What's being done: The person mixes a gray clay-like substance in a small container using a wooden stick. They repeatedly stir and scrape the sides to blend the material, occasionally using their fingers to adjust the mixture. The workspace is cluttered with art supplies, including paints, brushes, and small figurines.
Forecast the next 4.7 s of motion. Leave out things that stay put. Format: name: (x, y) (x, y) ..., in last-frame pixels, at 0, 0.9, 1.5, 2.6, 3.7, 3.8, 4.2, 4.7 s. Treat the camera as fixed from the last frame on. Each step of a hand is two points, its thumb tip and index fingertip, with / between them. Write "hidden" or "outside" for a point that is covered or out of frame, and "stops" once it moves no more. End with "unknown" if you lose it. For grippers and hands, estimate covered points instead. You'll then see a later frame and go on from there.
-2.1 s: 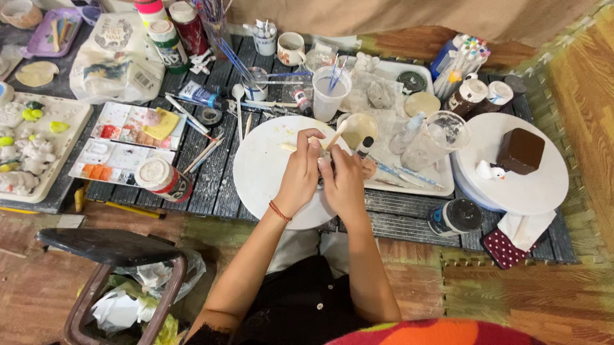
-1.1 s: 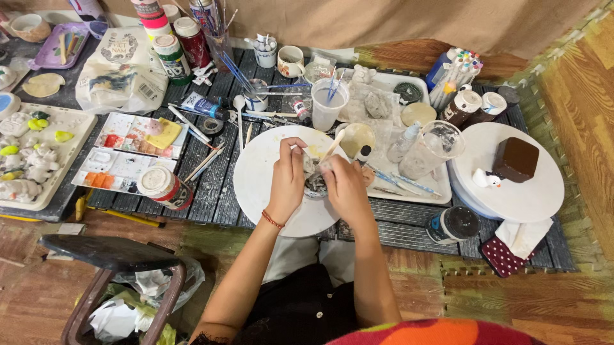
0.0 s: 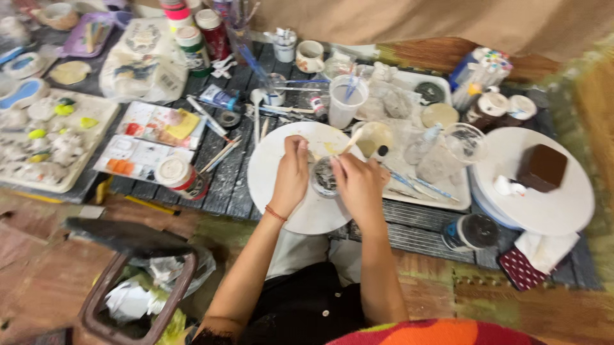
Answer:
lump of gray clay: (309, 155) (322, 155) (327, 155) (329, 161) (322, 167) (323, 167) (310, 160) (321, 164)
left hand: (303, 144)/(302, 142) (315, 149)/(314, 149) (317, 154)/(318, 153) (329, 165)/(327, 159) (323, 164)/(323, 160) (323, 163)/(323, 161) (301, 153)/(315, 141) (312, 160)/(330, 145)
right hand: (331, 161)/(337, 164) (324, 158)/(331, 150) (327, 163)/(333, 147) (340, 160)/(344, 153) (340, 156)/(338, 167) (337, 156)/(338, 168) (335, 160)/(333, 153) (334, 167)/(338, 163)

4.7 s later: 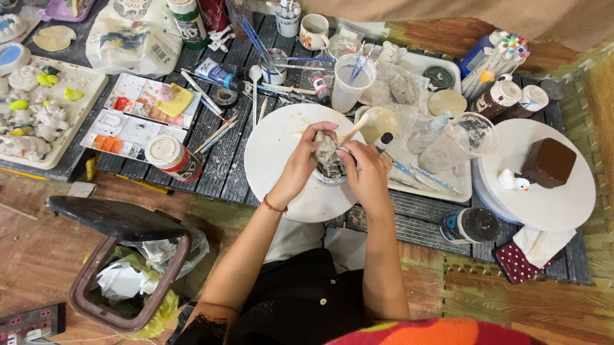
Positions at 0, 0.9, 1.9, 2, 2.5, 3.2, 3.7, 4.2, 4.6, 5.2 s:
lump of gray clay: (325, 149) (336, 138) (340, 146) (340, 146) (314, 133) (306, 137) (302, 133) (304, 133) (306, 133) (315, 135)
left hand: (316, 144)/(335, 128) (324, 134)/(335, 112) (339, 149)/(341, 130) (334, 147)/(338, 130) (306, 136)/(309, 118) (306, 140)/(300, 119) (299, 136)/(294, 121) (300, 135)/(295, 120) (302, 136)/(297, 120) (307, 138)/(305, 122)
right hand: (338, 152)/(343, 148) (355, 148)/(355, 140) (356, 143)/(354, 156) (356, 143)/(355, 155) (346, 152)/(345, 152) (337, 158)/(343, 156) (331, 166)/(342, 166) (341, 165)/(345, 158) (336, 160)/(345, 162) (342, 159)/(341, 153)

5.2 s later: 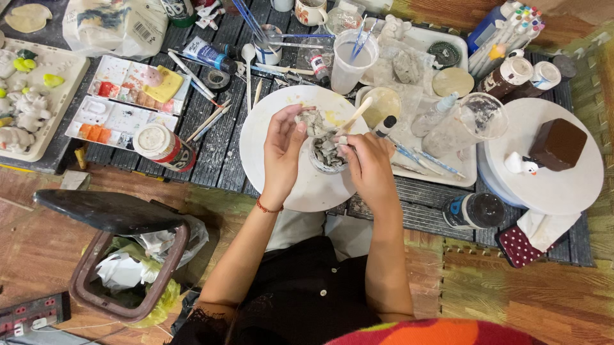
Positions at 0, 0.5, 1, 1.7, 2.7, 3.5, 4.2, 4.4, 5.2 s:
lump of gray clay: (312, 122) (316, 124) (320, 126) (330, 136) (326, 139) (319, 133) (319, 132) (322, 132) (331, 135)
left hand: (303, 126)/(300, 108) (305, 126)/(302, 108) (309, 129)/(307, 109) (324, 136)/(325, 106) (318, 133)/(325, 110) (311, 128)/(314, 102) (310, 129)/(313, 102) (314, 131)/(319, 107) (330, 139)/(333, 108)
right hand: (341, 149)/(341, 141) (338, 152)/(346, 150) (338, 156)/(340, 146) (348, 136)/(355, 134) (336, 126)/(342, 134) (329, 130)/(335, 132) (331, 134)/(337, 129) (343, 125)/(336, 122) (339, 128)/(339, 136)

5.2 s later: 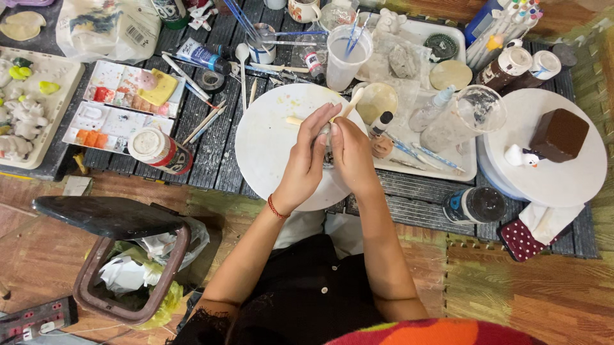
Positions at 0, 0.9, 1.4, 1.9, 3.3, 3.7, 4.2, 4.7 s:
lump of gray clay: (325, 132) (308, 130) (307, 134) (306, 134) (307, 127) (304, 134) (301, 141) (298, 148)
left hand: (324, 137)/(326, 104) (296, 125)/(289, 93) (295, 125)/(293, 94) (293, 124)/(291, 93) (299, 122)/(293, 90) (289, 124)/(281, 99) (327, 170)/(319, 124) (341, 178)/(317, 127)
right hand: (333, 124)/(334, 133) (328, 126)/(335, 127) (337, 123)/(341, 126) (329, 139)/(335, 123) (350, 128)/(345, 135) (323, 145)/(329, 138) (342, 145)/(340, 144) (349, 194)/(352, 185)

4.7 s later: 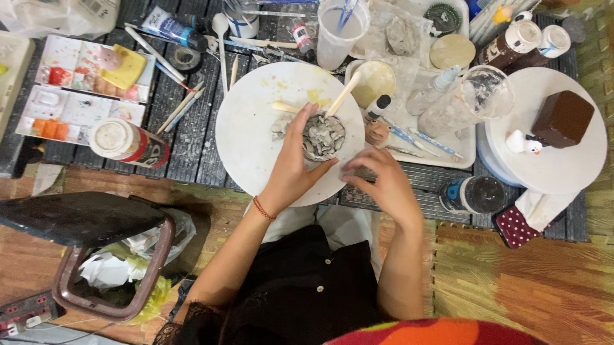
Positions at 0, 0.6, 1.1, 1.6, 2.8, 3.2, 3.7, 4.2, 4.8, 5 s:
wooden stirring stick: (342, 96) (342, 96) (342, 92) (337, 104) (342, 101) (342, 89) (358, 101) (351, 111) (352, 158) (356, 153)
left hand: (336, 163)/(309, 106) (340, 182)/(302, 115) (343, 175)/(300, 111) (341, 177)/(300, 111) (341, 181)/(316, 121) (342, 179)/(318, 119) (343, 179)/(314, 117) (344, 180)/(315, 116) (344, 179)/(322, 121) (345, 177)/(323, 121)
right hand: (344, 181)/(348, 171) (342, 166)/(345, 154) (346, 121)/(343, 120) (350, 134)/(349, 135) (365, 131)/(363, 135) (374, 129)/(374, 131) (402, 149)/(402, 147) (375, 147)/(375, 147) (367, 191)/(368, 184) (374, 185)/(375, 179)

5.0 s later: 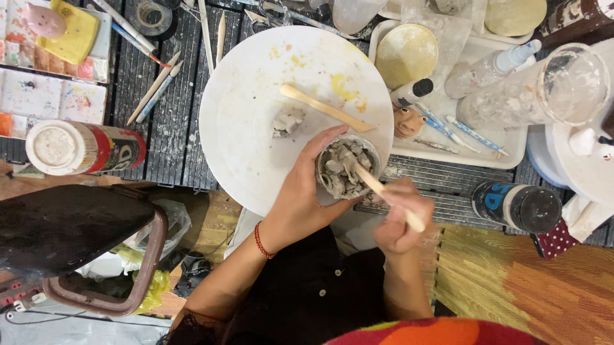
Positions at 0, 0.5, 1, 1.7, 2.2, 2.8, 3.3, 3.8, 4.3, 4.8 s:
wooden stirring stick: (385, 194) (390, 204) (401, 156) (417, 153) (423, 189) (411, 205) (390, 202) (399, 198) (430, 180) (397, 192)
right hand: (396, 203)/(397, 193) (398, 215)/(398, 197) (428, 155)/(404, 155) (466, 149)/(430, 157) (472, 215)/(433, 188) (439, 227)/(422, 206) (417, 205)/(400, 200) (410, 219)/(415, 196) (462, 168)/(442, 175) (392, 197)/(391, 191)

